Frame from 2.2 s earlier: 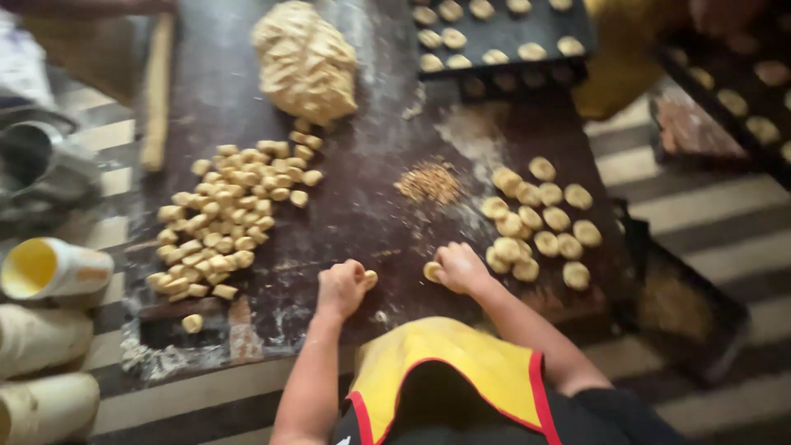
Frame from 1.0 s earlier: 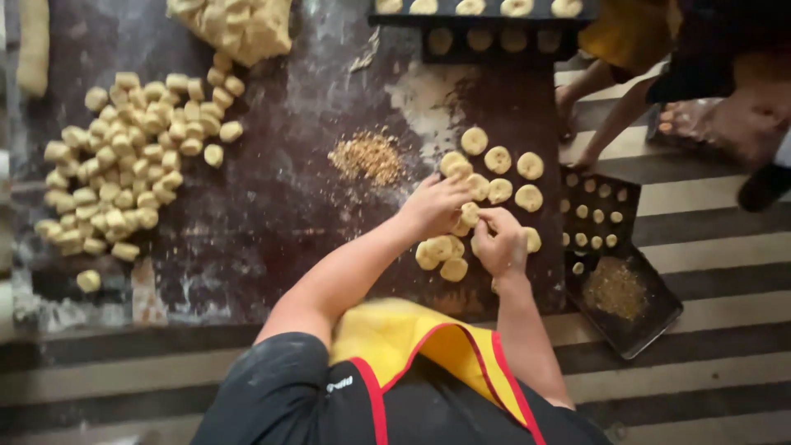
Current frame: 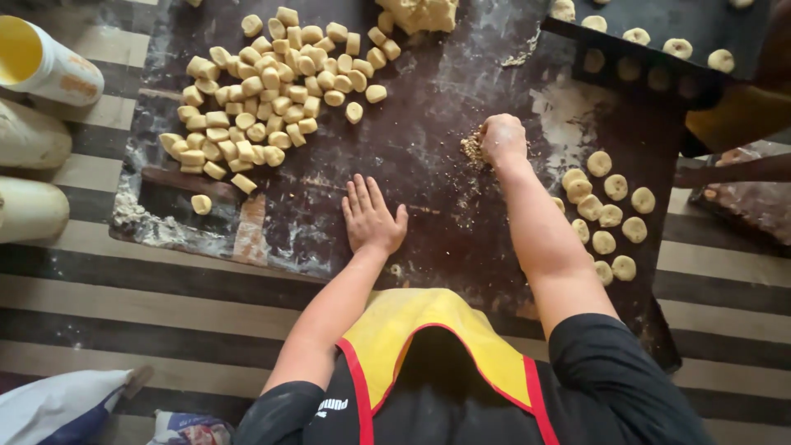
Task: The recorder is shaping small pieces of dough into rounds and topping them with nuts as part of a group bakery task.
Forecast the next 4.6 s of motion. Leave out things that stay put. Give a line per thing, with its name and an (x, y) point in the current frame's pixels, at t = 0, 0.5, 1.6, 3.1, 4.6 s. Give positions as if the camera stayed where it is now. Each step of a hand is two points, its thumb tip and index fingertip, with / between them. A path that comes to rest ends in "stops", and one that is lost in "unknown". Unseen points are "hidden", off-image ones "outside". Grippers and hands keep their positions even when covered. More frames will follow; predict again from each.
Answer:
left hand: (402, 207)/(366, 177) (402, 207)/(366, 177) (404, 211)/(369, 179) (405, 213)/(374, 182) (404, 196)/(381, 166)
right hand: (483, 138)/(480, 132) (493, 128)/(490, 125) (495, 150)/(499, 140) (485, 162)/(489, 154) (454, 258)/(439, 247)

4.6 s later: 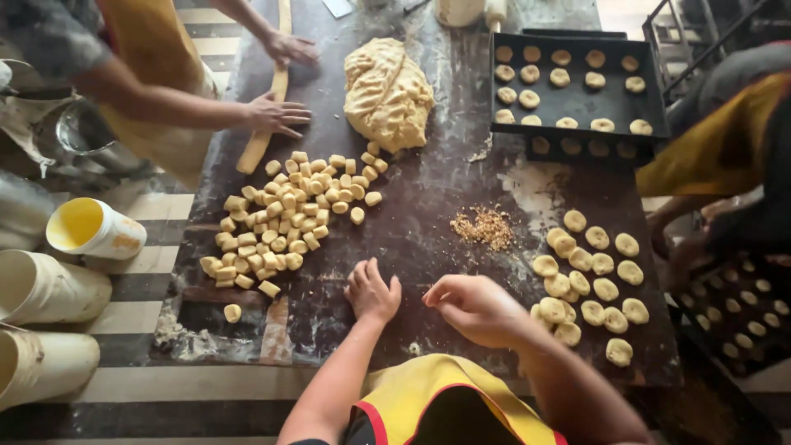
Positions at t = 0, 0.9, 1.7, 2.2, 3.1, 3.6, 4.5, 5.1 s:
small dough round: hidden (376, 273) (375, 283) (383, 265) (397, 270) (395, 282) (391, 301) (422, 310)
small dough round: hidden hidden hidden (474, 281) (452, 297) (448, 303) (443, 315) (618, 317)
left hand: (396, 281)/(371, 258) (384, 272)/(375, 258) (381, 280)/(379, 273) (389, 266)/(382, 254) (402, 270)/(398, 256) (406, 279)/(390, 260) (388, 304)/(386, 291) (424, 302)/(425, 296)
right hand: (444, 308)/(429, 302) (361, 206)/(360, 181) (463, 318)/(457, 308) (469, 285)/(471, 274) (449, 295)/(452, 291) (425, 296)/(437, 275) (444, 319)/(446, 302) (622, 325)/(623, 312)

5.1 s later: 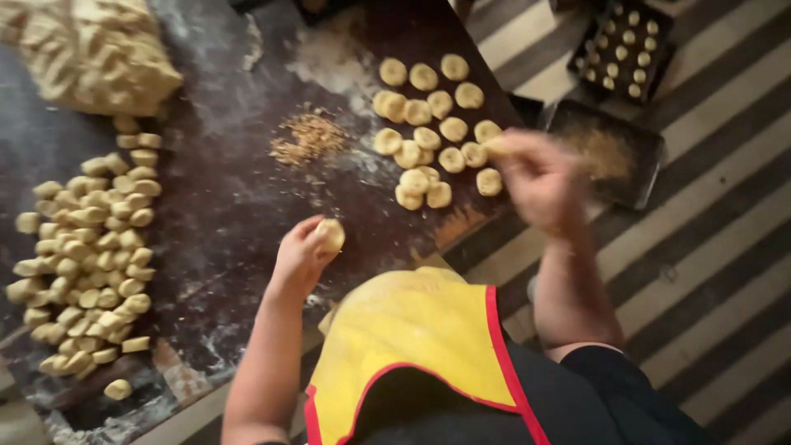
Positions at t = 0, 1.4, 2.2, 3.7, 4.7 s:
small dough round: hidden hidden (147, 353) (299, 193) (270, 232)
small dough round: hidden hidden (139, 311) (335, 178) (323, 288)
left hand: (323, 228)/(325, 218) (343, 292)/(337, 284) (155, 351)/(135, 350) (301, 192)/(293, 186) (266, 226)/(258, 216)
right hand: (505, 153)/(501, 139) (364, 246)/(350, 244) (151, 323)/(123, 309) (334, 182)/(334, 171) (326, 292)/(315, 284)

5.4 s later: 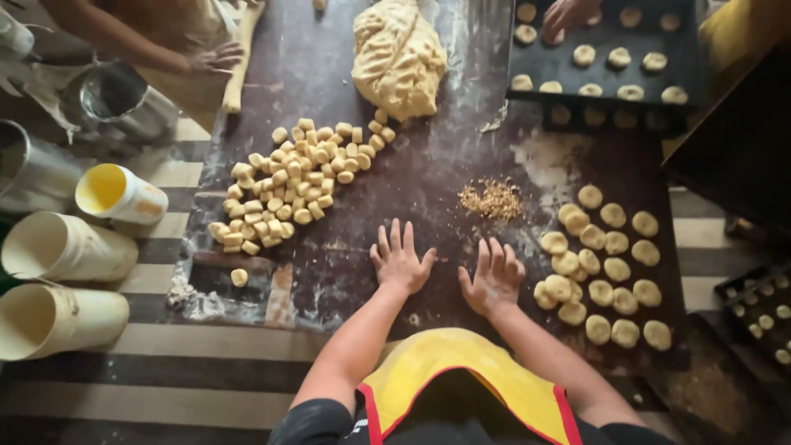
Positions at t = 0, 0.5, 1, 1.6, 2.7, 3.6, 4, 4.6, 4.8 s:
small dough round: (426, 259) (413, 284) (426, 273) hidden hidden hidden hidden hidden hidden
small dough round: (474, 298) (482, 304) (474, 301) (787, 204) hidden hidden hidden hidden hidden
small dough round: hidden hidden hidden hidden hidden (323, 292) (326, 295) (369, 267) (421, 232)
small dough round: hidden hidden hidden hidden hidden hidden (340, 251) (456, 251) (504, 218)
left hand: (432, 251)/(405, 222) (421, 250)/(409, 228) (423, 265)/(422, 258) (627, 128)/(640, 116) (332, 264)/(325, 256) (328, 303)/(323, 283) (331, 303)/(326, 286) (372, 269)/(367, 259) (426, 233)/(419, 226)
right hand: (462, 270)/(485, 240) (472, 267)/(481, 250) (476, 301)/(481, 295) (788, 221)/outside (414, 303)/(404, 295) (305, 218)/(299, 207) (390, 265)/(396, 249) (456, 272)/(461, 255) (488, 231)/(497, 222)

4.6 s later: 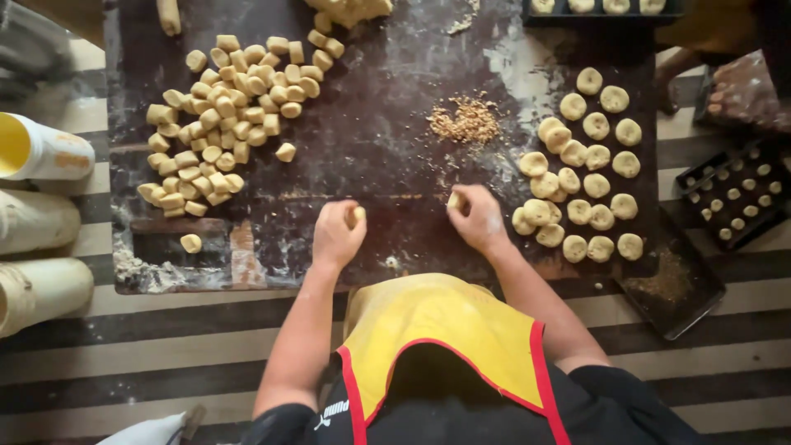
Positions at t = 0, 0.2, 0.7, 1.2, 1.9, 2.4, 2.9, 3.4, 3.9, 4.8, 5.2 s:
small dough round: (358, 214) (410, 169) (415, 172) (402, 194) (385, 224) (371, 229) (401, 233) (510, 179) hidden hidden hidden
small dough round: (455, 200) (483, 157) (456, 195) (451, 211) (444, 233) (456, 215) (549, 116) (543, 129) stops
small dough round: hidden hidden hidden hidden hidden hidden hidden hidden hidden (262, 157) (304, 211)
left hand: (362, 216)/(354, 205) (415, 170)/(406, 163) (419, 171)/(413, 162) (395, 192)/(364, 166) (386, 205)/(380, 181) (370, 225)/(369, 217) (400, 233)/(395, 221) (461, 222)/(452, 201) (437, 241)/(418, 205) (266, 157)/(249, 142) (320, 214)/(302, 205)
right hand: (451, 208)/(455, 190) (482, 160)/(492, 147) (466, 193)/(472, 182) (432, 209)/(449, 182) (450, 213)/(454, 193) (480, 219)/(479, 208) (561, 103)/(560, 95) (509, 189)/(495, 188) (540, 122)/(531, 131) (344, 205)/(337, 199) (233, 154)/(219, 130)

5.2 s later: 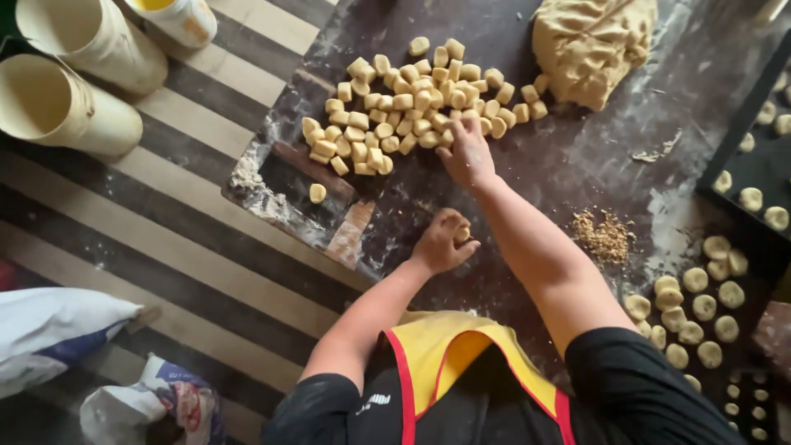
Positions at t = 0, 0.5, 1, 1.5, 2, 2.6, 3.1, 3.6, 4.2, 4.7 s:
small dough round: (462, 232) (464, 238) (470, 233) (511, 245) hidden hidden hidden (486, 277) (492, 275) (483, 288)
small dough round: (447, 137) (451, 167) (529, 272) (572, 296) hidden hidden hidden (532, 313) (560, 330) outside
left hand: (473, 244)/(466, 227) (471, 242)/(465, 225) (478, 240)/(478, 217) (512, 250)/(515, 235) (587, 236)/(589, 228) (507, 301)/(498, 269) (522, 267)/(519, 229) (496, 261)/(496, 240) (487, 274)/(490, 265) (482, 294)/(483, 276)
right hand: (439, 148)/(446, 124) (449, 175)/(446, 155) (522, 272)/(530, 262) (561, 297)/(566, 291) (605, 284)/(610, 279) (541, 322)/(562, 306) (536, 292)/(581, 276) (545, 295)/(554, 287) (569, 327)/(571, 315) (768, 323)/(779, 321)

